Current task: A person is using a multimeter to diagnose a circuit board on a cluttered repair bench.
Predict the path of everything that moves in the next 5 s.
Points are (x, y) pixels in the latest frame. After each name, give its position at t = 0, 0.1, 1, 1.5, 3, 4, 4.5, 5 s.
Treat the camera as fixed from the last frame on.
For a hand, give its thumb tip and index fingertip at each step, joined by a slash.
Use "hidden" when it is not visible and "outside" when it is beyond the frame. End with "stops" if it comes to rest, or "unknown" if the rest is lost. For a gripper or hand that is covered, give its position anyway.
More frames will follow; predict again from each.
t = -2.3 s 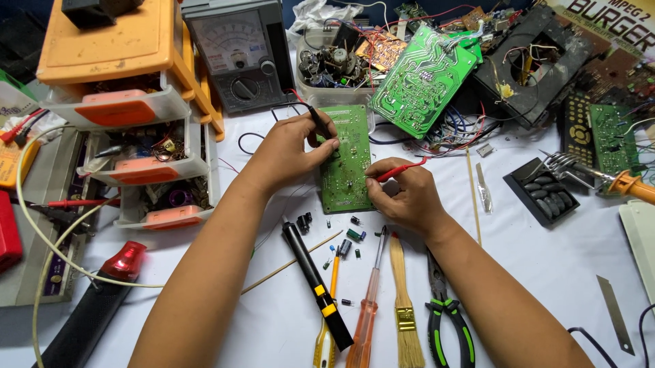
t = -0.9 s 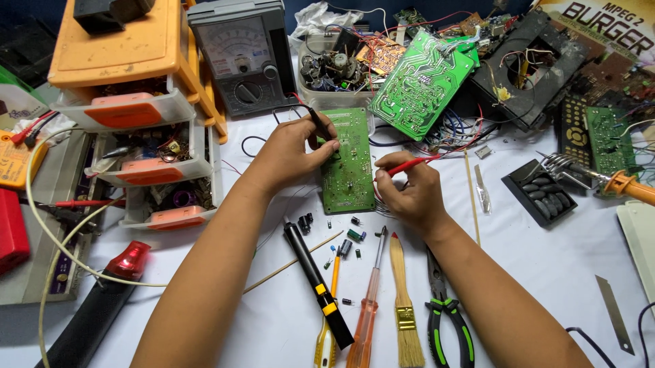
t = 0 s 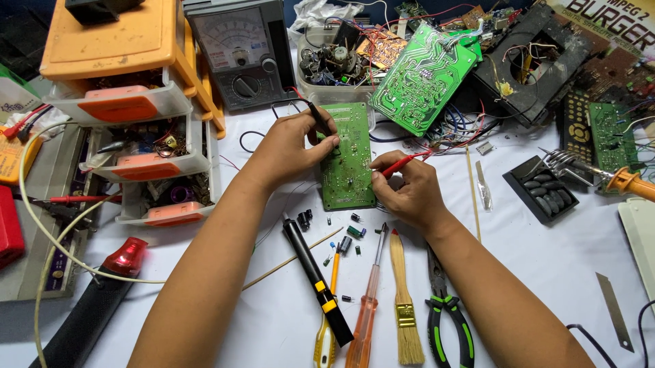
red multimeter probe: (397, 166) (397, 165) (395, 166) (388, 175) (403, 157) (405, 156) (400, 159) (396, 161)
black multimeter probe: (320, 121) (320, 120) (319, 120) (321, 121) (304, 100) stops
left hand: (334, 141)/(337, 133) (335, 141)/(337, 134) (335, 141)/(337, 134) (334, 140)/(337, 133) (325, 109)/(321, 104) stops
right hand: (374, 178)/(371, 168) (374, 178)/(371, 168) (372, 176)/(370, 167) (365, 180)/(361, 172) (377, 158)/(379, 153) (381, 157)/(382, 152) (373, 160)/(374, 156) (372, 163)/(371, 157)

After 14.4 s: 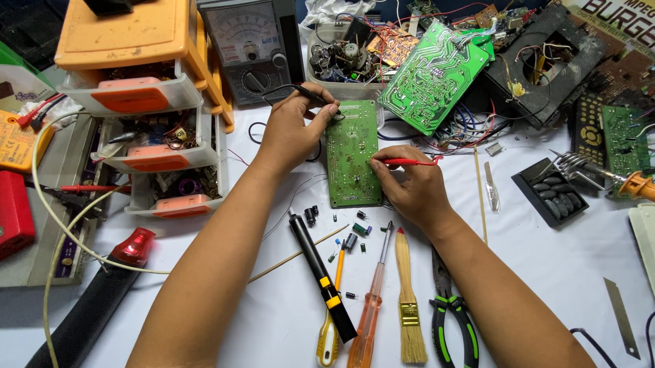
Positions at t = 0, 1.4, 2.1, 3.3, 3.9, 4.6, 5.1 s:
red multimeter probe: (400, 162) (426, 133) (399, 154) stops
right hand: (375, 161)/(374, 155) (398, 134)/(398, 127) (371, 155)/(371, 151) (374, 154)/(376, 150) stops

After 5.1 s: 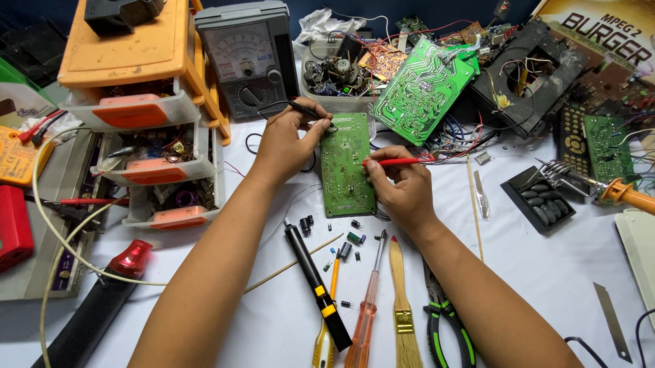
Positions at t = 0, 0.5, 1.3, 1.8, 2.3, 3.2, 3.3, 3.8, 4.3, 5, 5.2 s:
red multimeter probe: (394, 162) (394, 162) (394, 164) (394, 164) (389, 172) (385, 169) (384, 170) (383, 170) (384, 169) (384, 170) (388, 173)
right hand: (371, 162)/(373, 159) (372, 163)/(372, 161) (372, 166)/(372, 164) (372, 166)/(372, 164) (364, 173)/(364, 169) stops

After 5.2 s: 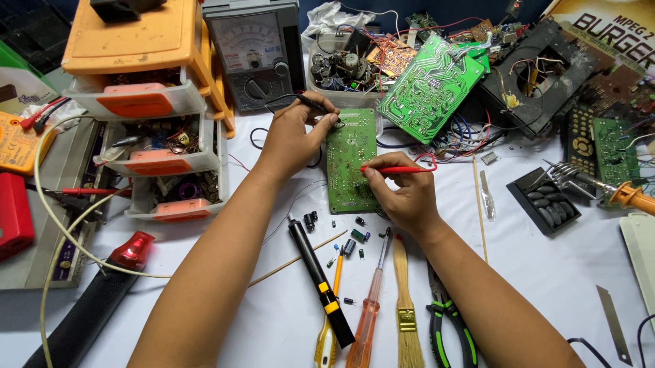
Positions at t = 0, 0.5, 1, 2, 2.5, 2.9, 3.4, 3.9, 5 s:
red multimeter probe: (395, 170) (384, 173) (382, 173) (381, 175) (381, 174) (381, 174) (393, 165) (414, 148) (409, 122)
right hand: (368, 168)/(369, 164) (360, 178)/(359, 172) (356, 181)/(355, 174) (355, 180)/(354, 175) (355, 180)/(354, 174) (356, 180)/(355, 173) (371, 165)/(370, 160) (387, 146)/(390, 141) (385, 117)/(386, 117)

